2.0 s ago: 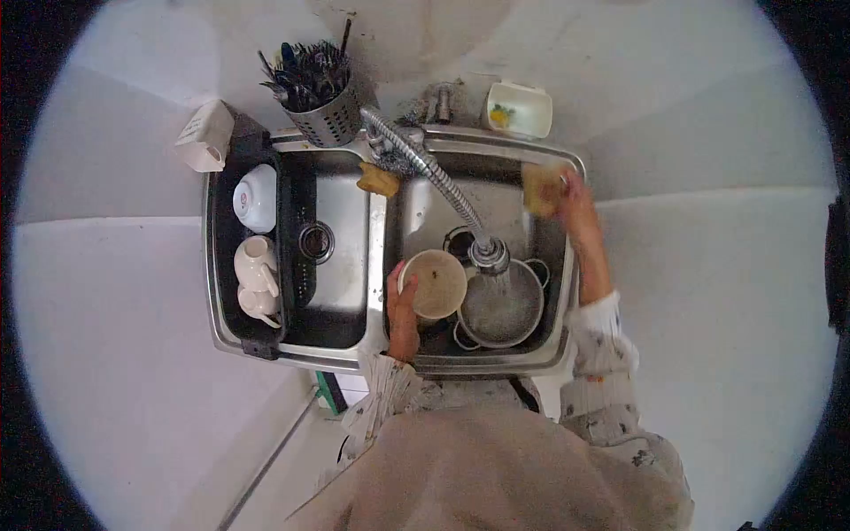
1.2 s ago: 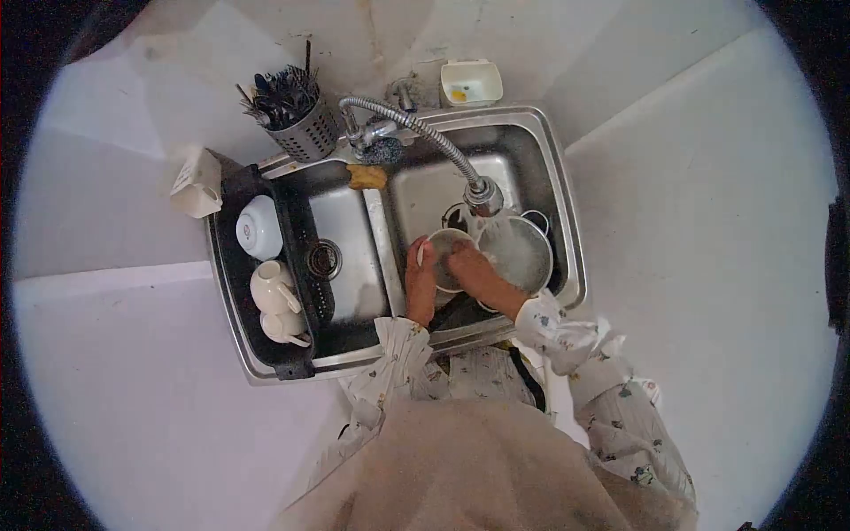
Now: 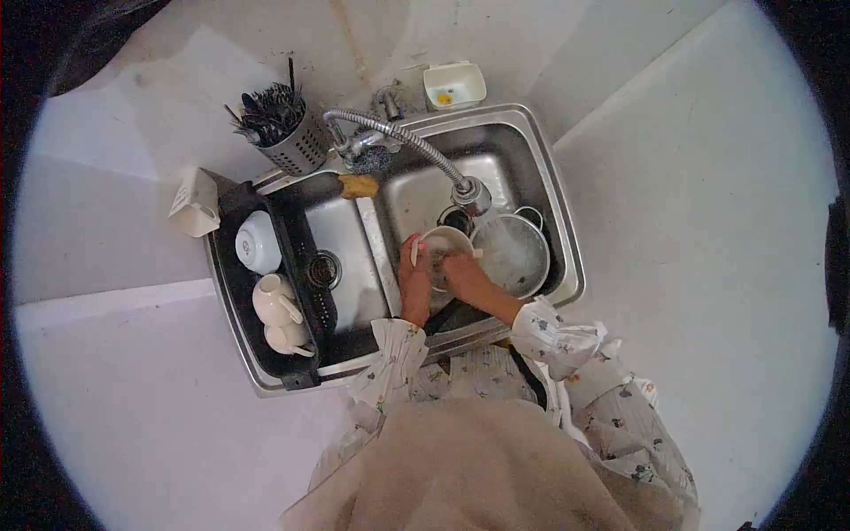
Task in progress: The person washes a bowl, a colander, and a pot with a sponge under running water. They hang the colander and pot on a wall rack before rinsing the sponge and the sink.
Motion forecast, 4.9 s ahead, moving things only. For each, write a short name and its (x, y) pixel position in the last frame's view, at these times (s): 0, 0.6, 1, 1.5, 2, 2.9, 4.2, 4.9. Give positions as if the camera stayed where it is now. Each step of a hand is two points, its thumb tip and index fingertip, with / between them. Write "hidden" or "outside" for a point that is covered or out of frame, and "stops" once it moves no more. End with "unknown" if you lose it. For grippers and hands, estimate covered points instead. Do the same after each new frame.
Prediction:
cream bowl with handle: (444, 255) (440, 254) (445, 258) (449, 256) (450, 254) (442, 257) (435, 240) (440, 246)
yellow and green sponge: (442, 262) (444, 240) (446, 264) (444, 278) (446, 268) (467, 245) (472, 250) (455, 240)
right hand: (446, 268)/(439, 258) (454, 239)/(451, 226) (452, 275)/(443, 267) (447, 275)/(443, 270) (438, 288)/(443, 274) (476, 243)/(475, 231) (468, 247)/(475, 249) (465, 242)/(454, 227)

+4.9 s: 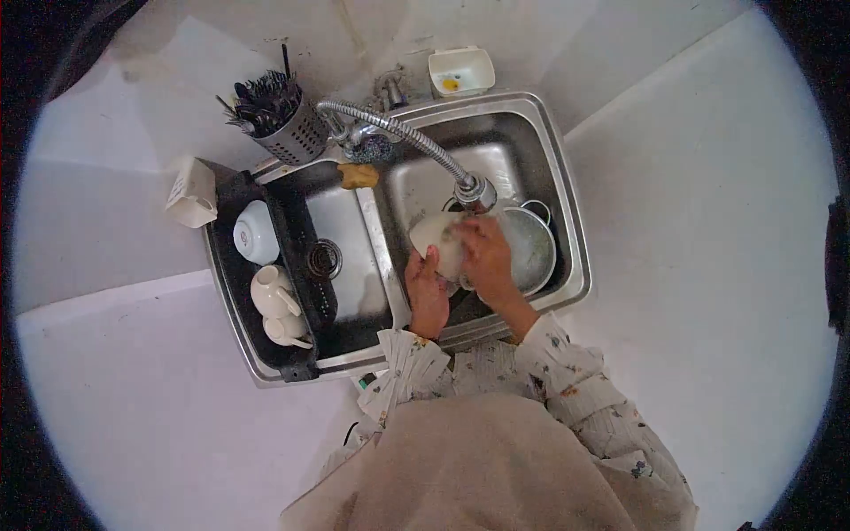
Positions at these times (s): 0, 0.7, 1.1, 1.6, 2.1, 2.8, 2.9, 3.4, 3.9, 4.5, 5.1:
cream bowl with handle: (440, 243) (448, 249) (444, 249) (447, 258) (446, 258) (438, 256) (436, 254) (462, 240) (503, 243) (506, 229) (488, 237)
yellow and green sponge: (456, 236) (437, 254) (441, 268) (483, 245) (453, 266) (520, 244) (518, 212) (439, 75) stops
left hand: (435, 245)/(431, 232) (449, 281)/(446, 262) (424, 254)/(430, 246) (414, 249)/(432, 239) (415, 244)/(428, 238) (408, 243)/(419, 237) (407, 242)/(417, 237) (427, 233)/(440, 229) (481, 212)/(488, 209) (480, 218)/(486, 208) (455, 213)/(475, 208)
right hand: (466, 240)/(455, 224) (444, 271)/(434, 256) (453, 284)/(441, 276) (489, 253)/(487, 235) (465, 281)/(456, 270) (517, 238)/(513, 227) (523, 202)/(517, 193) (476, 134)/(473, 126) (499, 208)/(496, 201) (506, 214)/(510, 212) (487, 232)/(487, 218)

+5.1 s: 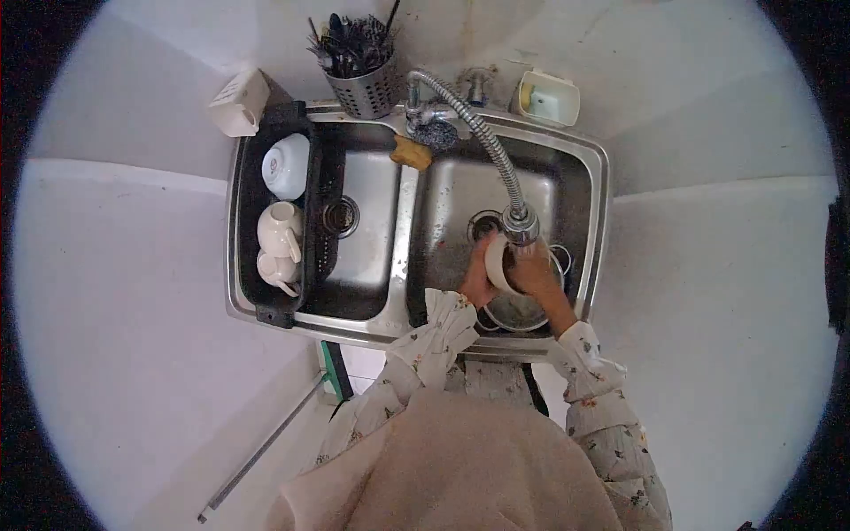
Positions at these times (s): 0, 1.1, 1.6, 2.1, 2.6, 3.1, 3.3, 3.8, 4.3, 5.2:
cream bowl with handle: (509, 264) (516, 259) (513, 263) (496, 263) (486, 260) (448, 264) (433, 259) (266, 172) (265, 162) (276, 159)
left hand: (489, 229)/(508, 232) (487, 236)/(511, 240) (495, 235)/(510, 233) (475, 243)/(492, 247) (461, 235)/(485, 235) (424, 240)/(427, 240) (415, 227)/(414, 228) (219, 193)/(238, 184) (240, 194)/(244, 184) (247, 192)/(242, 185)
right hand: (510, 259)/(515, 246) (499, 277)/(506, 267) (505, 254)/(508, 240) (516, 246)/(517, 249) (514, 250)/(511, 242) (445, 289)/(453, 250) (418, 292)/(427, 226) (271, 199)/(243, 153) (263, 186)/(239, 146) (331, 229)/(332, 216)

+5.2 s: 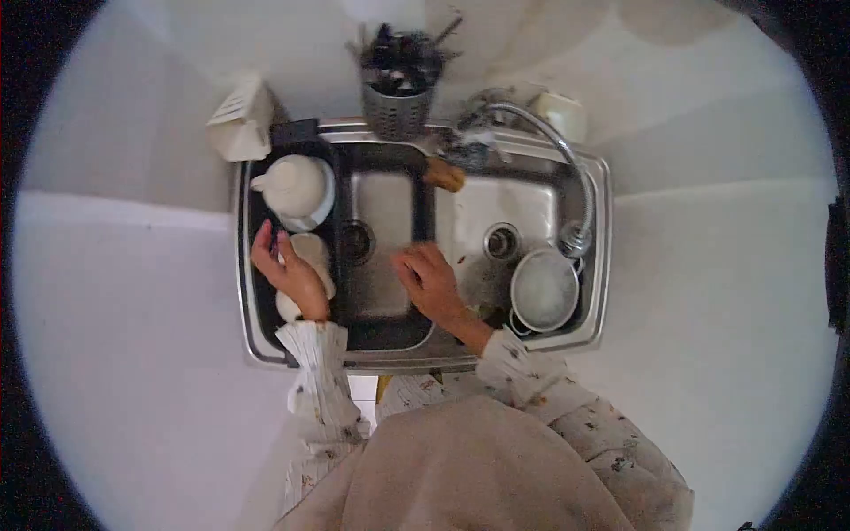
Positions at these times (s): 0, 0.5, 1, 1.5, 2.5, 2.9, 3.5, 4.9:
yellow and green sponge: (542, 109) (542, 109) (542, 109) (542, 109) (542, 109) (542, 109) (546, 121) (573, 265)
steel two-handled colander: (545, 289) (540, 287) (547, 287) (549, 286) (513, 314) (490, 303) (500, 275) (511, 268)
left hand: (286, 230)/(274, 221) (501, 313)/(494, 297) (507, 312)/(485, 311) (499, 312)/(478, 313) (468, 323)/(463, 312) (461, 323)/(456, 307) (477, 303)/(460, 286) (523, 288)/(501, 250)
right hand: (398, 264)/(399, 251) (531, 316)/(529, 304) (514, 314)/(523, 299) (527, 310)/(530, 297) (543, 334)/(541, 318) (522, 352)/(514, 340) (553, 119)/(550, 110) (579, 260)/(577, 259)

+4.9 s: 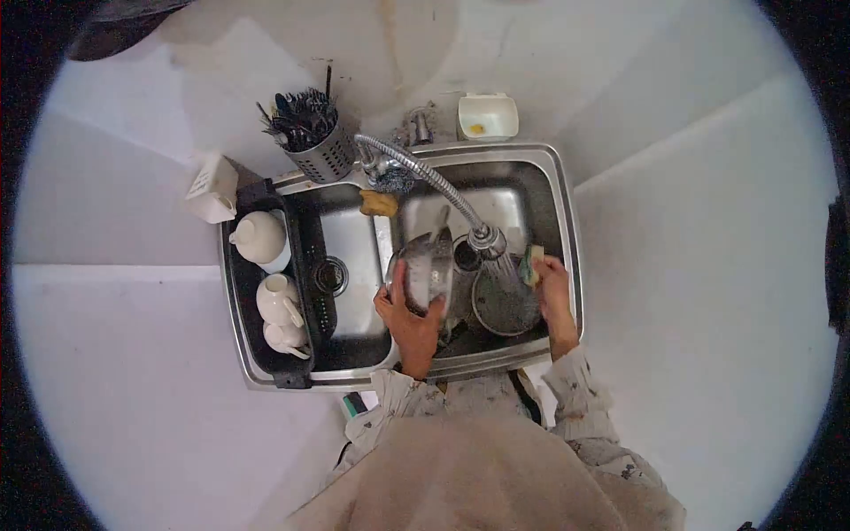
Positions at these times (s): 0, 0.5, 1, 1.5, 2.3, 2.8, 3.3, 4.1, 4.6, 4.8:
yellow and green sponge: (533, 264) (413, 276) (404, 270) (423, 237) (434, 320) (423, 321) (410, 260) (443, 281) (437, 283) (393, 293)
steel two-handled colander: (421, 277) (439, 288) (442, 286) (445, 295) (418, 262) (409, 270) (438, 286) (438, 292) (424, 294) (419, 293)
left hand: (442, 297)/(402, 261) (397, 286)/(398, 270) (388, 278)/(405, 267) (394, 288)/(408, 279) (367, 267)/(374, 256) (364, 277)/(368, 257) (389, 287)/(387, 269) (391, 291)/(398, 274) (385, 292)/(387, 274) (378, 297)/(377, 279)
right hand: (535, 258)/(534, 257) (412, 271)/(418, 263) (409, 272)/(413, 256) (438, 245)/(440, 222) (442, 330)/(431, 316) (435, 329)/(428, 318) (413, 259)/(417, 247) (451, 288)/(445, 270) (433, 300)/(430, 283) (398, 315)/(392, 293)

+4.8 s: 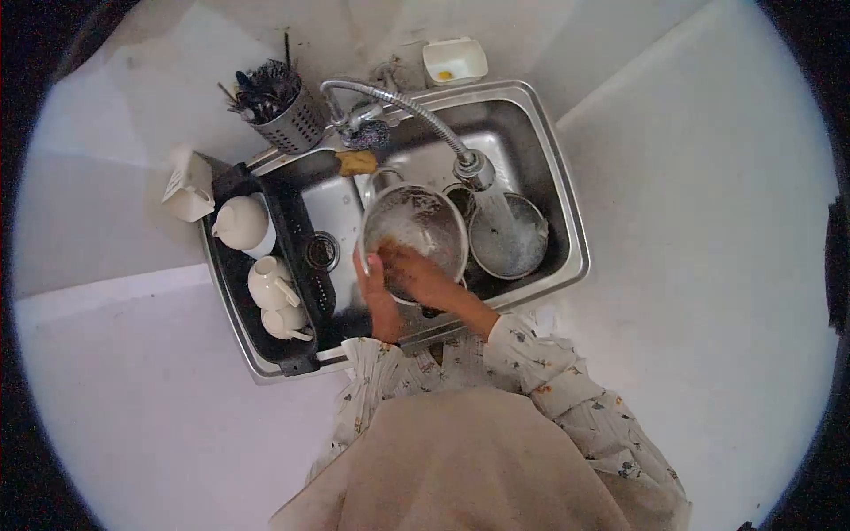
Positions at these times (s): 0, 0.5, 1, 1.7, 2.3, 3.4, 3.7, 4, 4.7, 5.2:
yellow and green sponge: (385, 247) (390, 247) (396, 251) hidden hidden (382, 228) (426, 202) (405, 278) (415, 261) (441, 250)
steel two-handled colander: (413, 243) (419, 243) (425, 245) (397, 255) (414, 240) (387, 258) (373, 257) (374, 249) (377, 252) (389, 264)
left hand: (370, 254)/(367, 238) (377, 256)/(372, 238) (376, 251)/(373, 239) (331, 258)/(361, 241) (366, 256)/(384, 242) (351, 265)/(363, 282) (314, 263)/(331, 250) (319, 257)/(333, 244) (315, 257)/(336, 240) (336, 258)/(356, 245)
right hand: (394, 270)/(384, 248) (396, 271)/(391, 244) (400, 283)/(390, 258) (399, 308)/(396, 288) (459, 237)/(444, 235) (409, 234)/(389, 220) (428, 212)/(423, 201) (407, 289)/(403, 274) (433, 271)/(428, 258) (454, 250)/(443, 240)

